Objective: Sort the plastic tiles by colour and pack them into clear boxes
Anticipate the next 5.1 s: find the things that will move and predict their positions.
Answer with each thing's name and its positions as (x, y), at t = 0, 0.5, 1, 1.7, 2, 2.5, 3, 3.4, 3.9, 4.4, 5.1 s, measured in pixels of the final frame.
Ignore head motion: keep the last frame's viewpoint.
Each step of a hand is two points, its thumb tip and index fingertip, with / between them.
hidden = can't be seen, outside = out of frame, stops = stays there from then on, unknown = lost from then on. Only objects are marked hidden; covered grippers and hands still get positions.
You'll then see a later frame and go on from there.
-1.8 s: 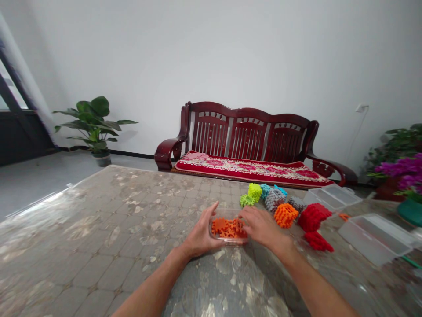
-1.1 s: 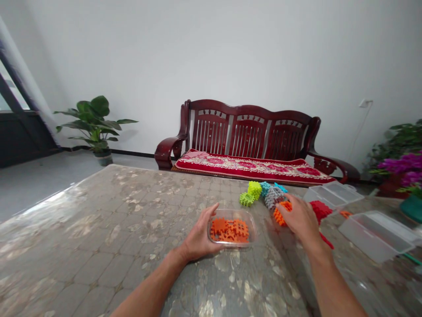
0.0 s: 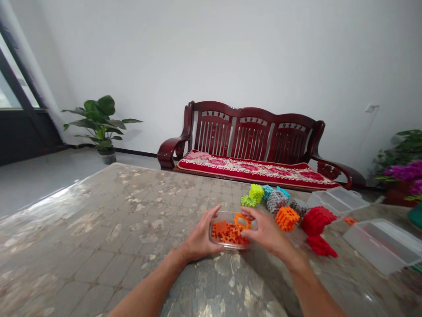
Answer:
orange open-frame tile: (242, 222) (220, 232) stops
orange window tile: hidden hidden hidden (281, 209) (251, 222) (241, 231) (241, 229) (241, 229) hidden hidden hidden
orange open-frame tile: hidden hidden hidden hidden hidden hidden hidden (289, 213) (241, 221) (236, 230) (241, 229)
right hand: (247, 230)/(242, 207) (231, 235)/(222, 222) (266, 206)/(263, 197) (277, 214)/(277, 199) (253, 231)/(246, 211) (251, 231)/(237, 225) unknown

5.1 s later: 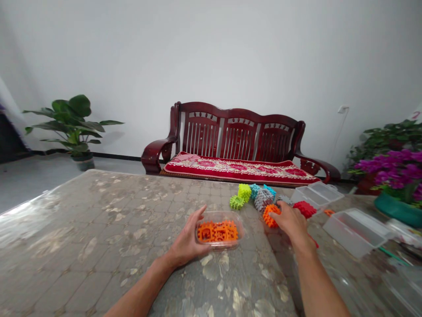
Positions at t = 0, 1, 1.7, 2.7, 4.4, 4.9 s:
orange open-frame tile: (272, 211) (219, 228) (217, 230) (218, 229) hidden hidden
orange open-frame tile: hidden hidden hidden (269, 205) (219, 227) (219, 227)
solid orange tile: hidden hidden hidden hidden (272, 209) (247, 225)
right hand: (272, 211)/(278, 204) (229, 228)/(220, 223) (228, 224)/(222, 226) (268, 211)/(267, 199) (274, 214)/(275, 203) (274, 216)/(277, 206)

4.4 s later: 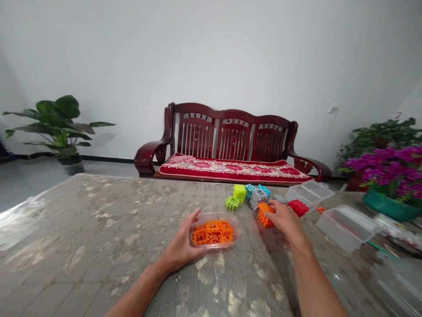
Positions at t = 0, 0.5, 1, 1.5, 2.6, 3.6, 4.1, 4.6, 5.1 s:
solid orange tile: (266, 209) (242, 226) stops
orange open-frame tile: hidden (267, 213) (241, 221) (207, 231) (206, 232) hidden hidden hidden hidden
orange window tile: hidden hidden hidden hidden (265, 213) (204, 234) stops
orange window tile: hidden hidden hidden hidden hidden hidden (265, 215) (247, 222) (222, 232)

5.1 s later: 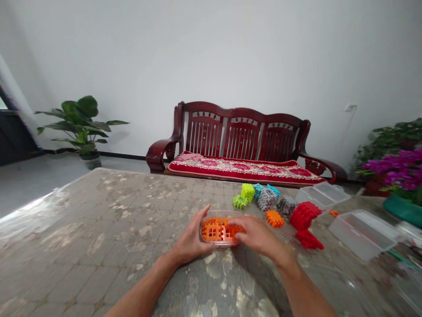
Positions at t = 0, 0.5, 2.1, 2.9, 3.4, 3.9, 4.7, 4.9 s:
orange window tile: (274, 217) hidden (266, 211) (229, 234) (229, 234) (229, 234) hidden hidden
orange window tile: hidden hidden hidden (275, 218) (273, 216) (271, 214) (233, 227) (231, 228)
right hand: (241, 236)/(227, 225) (263, 215)/(255, 209) (263, 220)/(257, 204) (234, 228)/(224, 226) (264, 214)/(260, 209) (270, 218)/(268, 212) (243, 231)/(232, 221) (245, 225)/(235, 218)

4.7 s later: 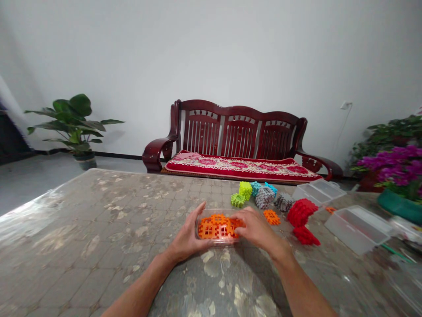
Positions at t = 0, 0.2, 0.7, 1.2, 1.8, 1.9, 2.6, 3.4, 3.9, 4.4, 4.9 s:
orange window tile: (272, 216) (272, 216) (270, 214) (267, 215) (258, 209) (244, 211) (215, 233) (217, 233) (215, 230) hidden hidden
orange window tile: hidden hidden hidden hidden hidden hidden (268, 220) (268, 220) (267, 218) (258, 208) (238, 227)
left hand: (215, 241)/(203, 204) (215, 241)/(203, 204) (216, 242)/(202, 205) (216, 241)/(204, 204) (217, 244)/(206, 205) (218, 246)/(207, 205) (221, 250)/(211, 207) (221, 250)/(210, 208) (219, 244)/(207, 206) (214, 240)/(203, 204) (215, 242)/(205, 204)
right hand: (240, 229)/(229, 219) (242, 224)/(232, 216) (272, 220)/(273, 212) (271, 217)/(272, 211) (257, 215)/(255, 203) (244, 218)/(242, 203) (222, 230)/(214, 225) (228, 219)/(224, 222) (268, 222)/(271, 216) (259, 215)/(255, 204) (248, 227)/(234, 216)

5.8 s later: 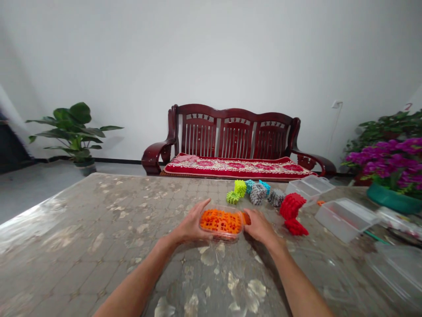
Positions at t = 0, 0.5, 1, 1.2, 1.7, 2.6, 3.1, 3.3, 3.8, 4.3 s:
solid orange tile: (247, 217) (249, 208) (228, 226) stops
solid orange tile: hidden hidden hidden hidden hidden (253, 212) (216, 219) stops
left hand: (212, 238)/(210, 200) (211, 242)/(210, 205) (219, 240)/(209, 203) (220, 242)/(210, 203) (219, 237)/(210, 203) (218, 242)/(206, 202) (218, 241)/(206, 202) (218, 241)/(207, 202) (218, 238)/(207, 203) (215, 241)/(220, 218)
right hand: (244, 225)/(241, 212) (249, 215)/(247, 198) (235, 230)/(223, 219) (233, 230)/(221, 224) (250, 218)/(244, 207) (250, 215)/(258, 199) (219, 224)/(212, 207) (217, 225)/(210, 215) (235, 211)/(229, 207) (232, 222)/(231, 219)

